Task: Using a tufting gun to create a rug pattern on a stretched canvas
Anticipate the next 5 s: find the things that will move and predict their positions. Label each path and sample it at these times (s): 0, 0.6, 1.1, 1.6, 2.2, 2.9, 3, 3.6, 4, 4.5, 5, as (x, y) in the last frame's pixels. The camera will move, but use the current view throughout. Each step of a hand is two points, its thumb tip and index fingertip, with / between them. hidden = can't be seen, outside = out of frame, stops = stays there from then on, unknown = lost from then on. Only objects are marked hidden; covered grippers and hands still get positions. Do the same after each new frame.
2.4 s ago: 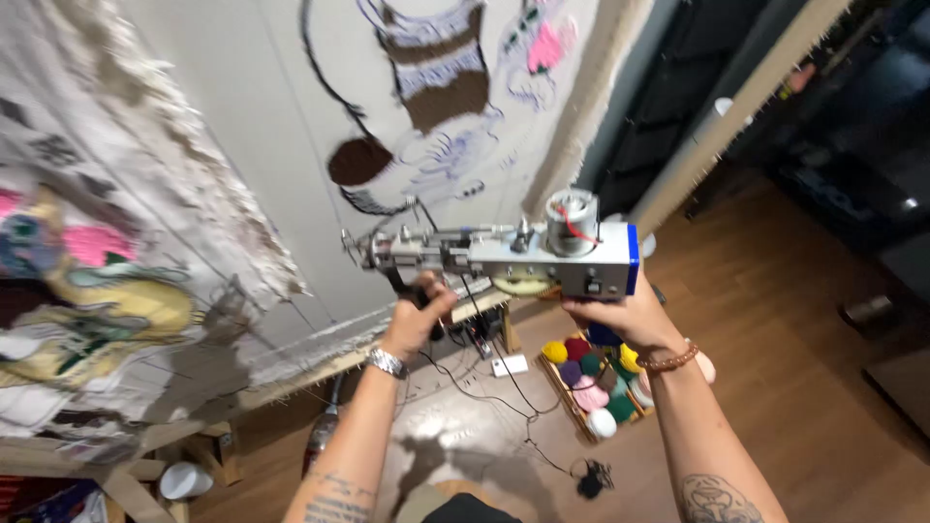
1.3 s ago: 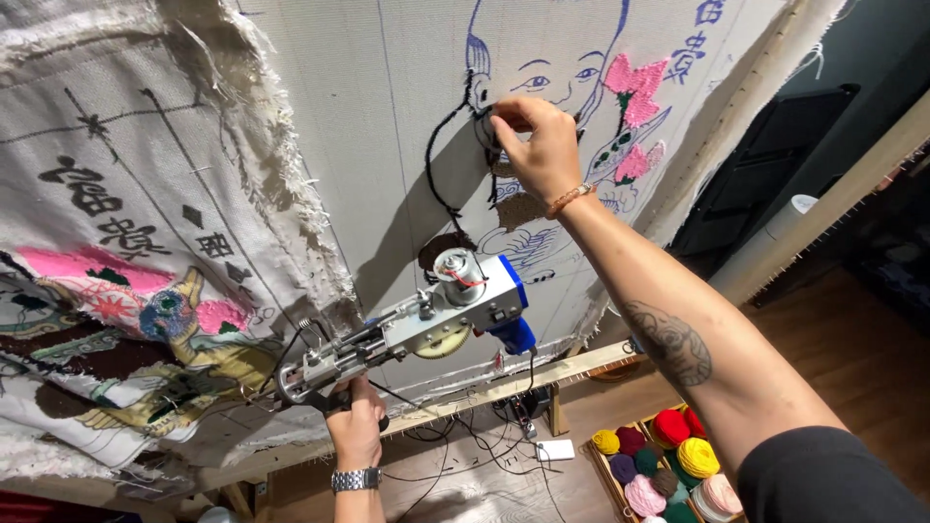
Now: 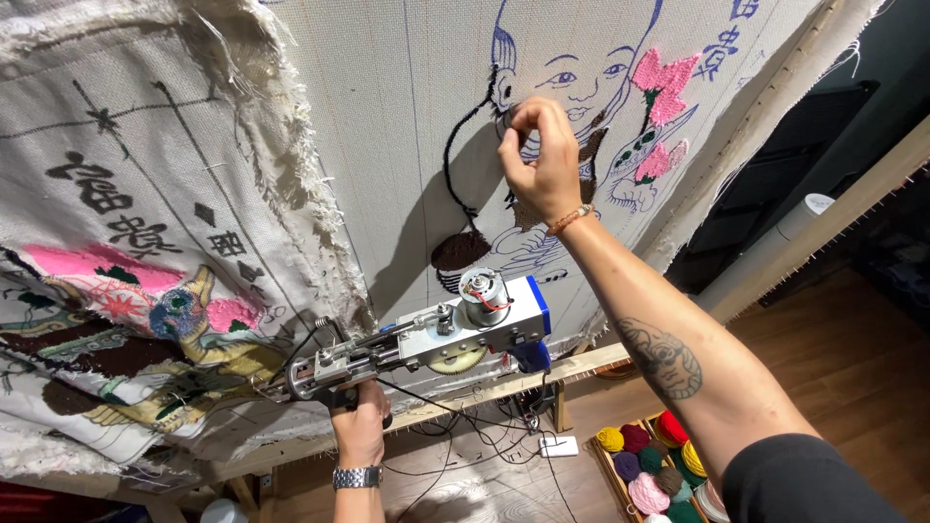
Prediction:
left hand: (374, 381)/(378, 412) (376, 383)/(374, 412) (382, 381)/(383, 405) (382, 387)/(383, 413) (382, 387)/(383, 410) (381, 390)/(385, 407) (380, 392)/(381, 409) (377, 396)/(379, 417) (371, 397)/(374, 420) (369, 401)/(372, 421) (368, 400)/(368, 428)
right hand: (512, 134)/(513, 128) (517, 131)/(518, 122) (530, 122)/(527, 122) (523, 111)/(518, 115) (527, 104)/(523, 109) (512, 106)/(512, 121) (521, 109)/(516, 113) (491, 111)/(497, 111) (503, 121)/(500, 121) (505, 110)/(506, 118) (486, 92)/(489, 105)

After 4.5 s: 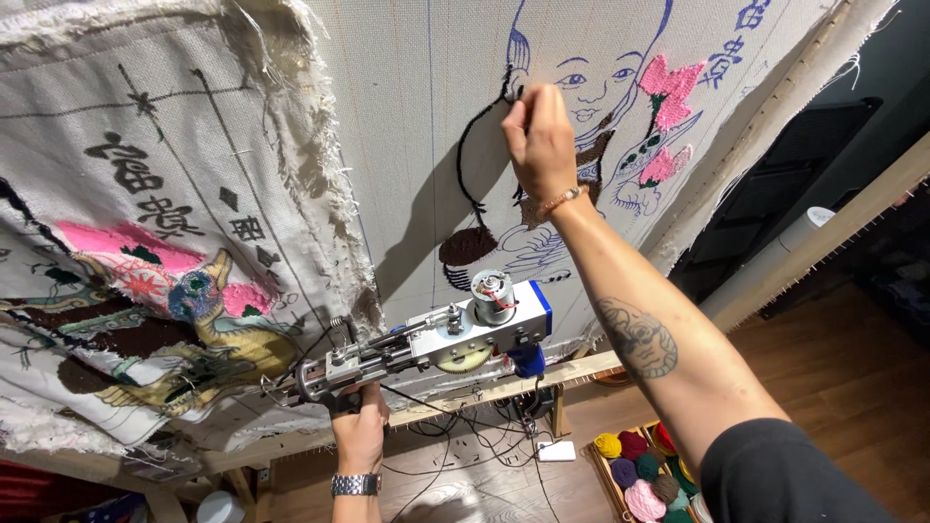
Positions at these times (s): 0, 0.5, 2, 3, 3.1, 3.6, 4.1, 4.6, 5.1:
right hand: (520, 106)/(520, 114) (503, 87)/(505, 100) (525, 85)/(531, 101) (506, 73)/(506, 73) (507, 71)/(509, 79) (504, 76)/(508, 64) (533, 66)/(533, 66) (503, 73)/(510, 54) (483, 126)/(505, 103)

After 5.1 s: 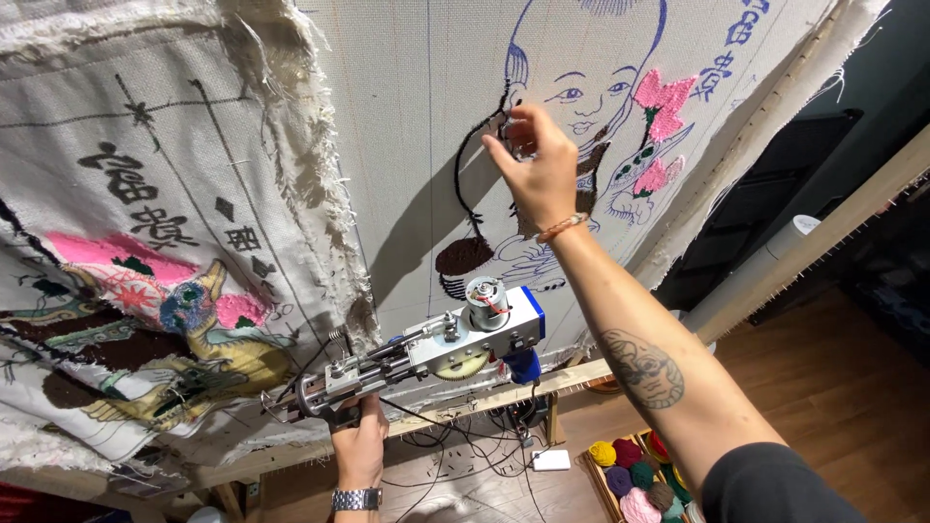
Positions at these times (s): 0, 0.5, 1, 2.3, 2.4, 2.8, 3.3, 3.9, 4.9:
silver and blue tufting gun: (433, 350) (431, 350) (432, 343) (418, 355) (418, 355) (415, 355) (410, 352) (416, 357) (422, 353)
left hand: (375, 395)/(377, 415) (372, 393)/(374, 414) (373, 388)/(374, 411) (363, 406)/(366, 420) (361, 405)/(365, 427) (359, 407)/(363, 422) (354, 405)/(357, 414) (357, 408)/(362, 417) (366, 407)/(368, 419)
right hand: (485, 139)/(507, 116) (480, 135)/(483, 146) (502, 111)/(500, 110) (508, 102)/(508, 110) (528, 101)/(525, 114) (499, 96)/(500, 101) (526, 120)/(528, 108) (494, 99)/(504, 104) (497, 100)/(508, 98)

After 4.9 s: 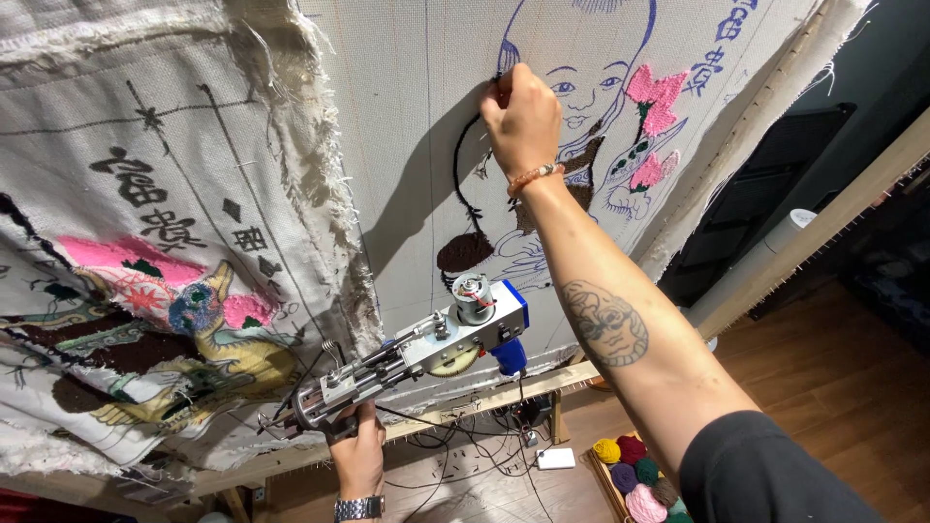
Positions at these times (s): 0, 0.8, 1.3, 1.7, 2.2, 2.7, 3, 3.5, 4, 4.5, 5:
right hand: (494, 99)/(505, 98) (496, 103)/(497, 97) (506, 105)/(505, 92) (493, 94)/(502, 89) (497, 91)/(500, 84) (516, 97)/(520, 95) (497, 88)/(500, 78) (513, 82)/(512, 84) (498, 83)/(501, 84) (493, 87)/(501, 78) (528, 97)/(531, 86)

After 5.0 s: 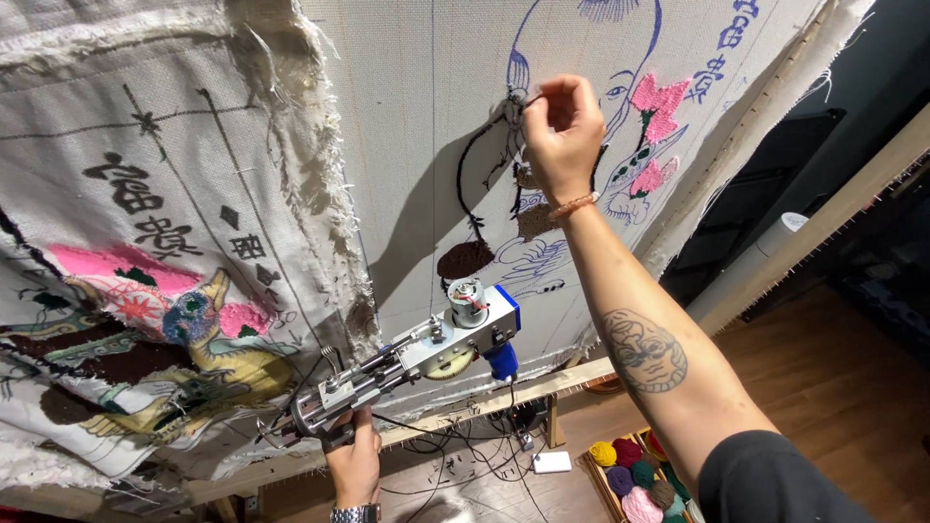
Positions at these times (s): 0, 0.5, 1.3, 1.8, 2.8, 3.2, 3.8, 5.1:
silver and blue tufting gun: (423, 354) (428, 357) (436, 360) (439, 363) (441, 354) (446, 354) (451, 345) (700, 344)
left hand: (368, 410)/(376, 409) (372, 410)/(377, 418) (379, 415)/(388, 418) (377, 417)/(381, 432) (383, 408)/(391, 414) (387, 407)/(394, 405) (397, 398)/(399, 399) (598, 340)/(599, 348)
right hand: (537, 102)/(540, 91) (563, 90)/(559, 93) (516, 117)/(515, 114) (504, 96)/(511, 92) (511, 99)/(512, 103) (511, 102)/(510, 96) (523, 227)/(512, 249) (754, 411)/(771, 429)

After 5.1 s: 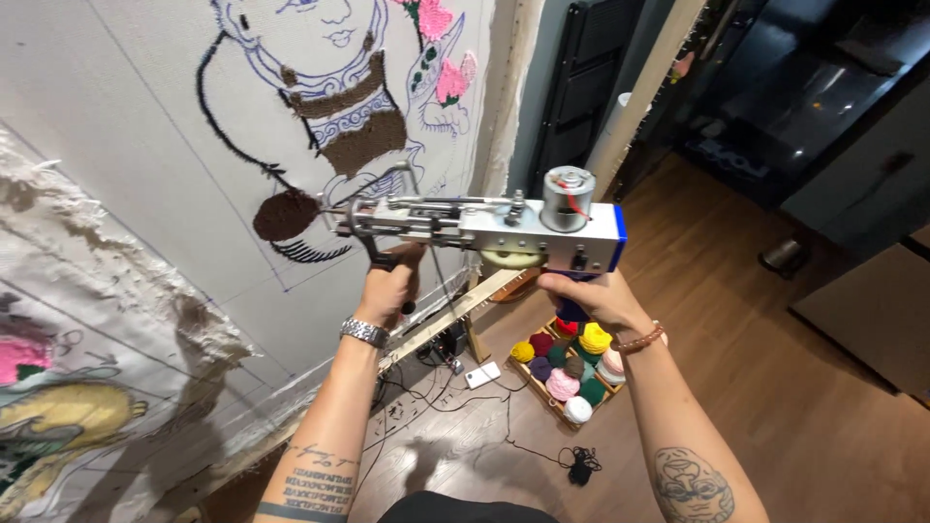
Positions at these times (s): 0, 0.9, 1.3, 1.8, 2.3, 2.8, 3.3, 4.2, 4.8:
silver and blue tufting gun: (494, 232) (473, 180) (451, 127) (422, 107) (408, 116) (403, 105) (398, 101) (402, 95) (401, 80)
left hand: (420, 257)/(421, 264) (422, 223)/(411, 207) (400, 177)/(402, 173) (379, 145)/(382, 141) (368, 152)/(367, 154) (362, 141)/(362, 147) (362, 140)/(365, 143) (339, 103)/(353, 120) (303, 86)/(338, 103)
right hand: (534, 277)/(549, 288) (516, 234)/(530, 253) (498, 209)/(493, 180) (479, 184)/(481, 125) (460, 194)/(461, 160) (458, 191)/(467, 148) (454, 184)/(461, 140) (499, 58)/(448, 33) (494, 46)/(452, 19)

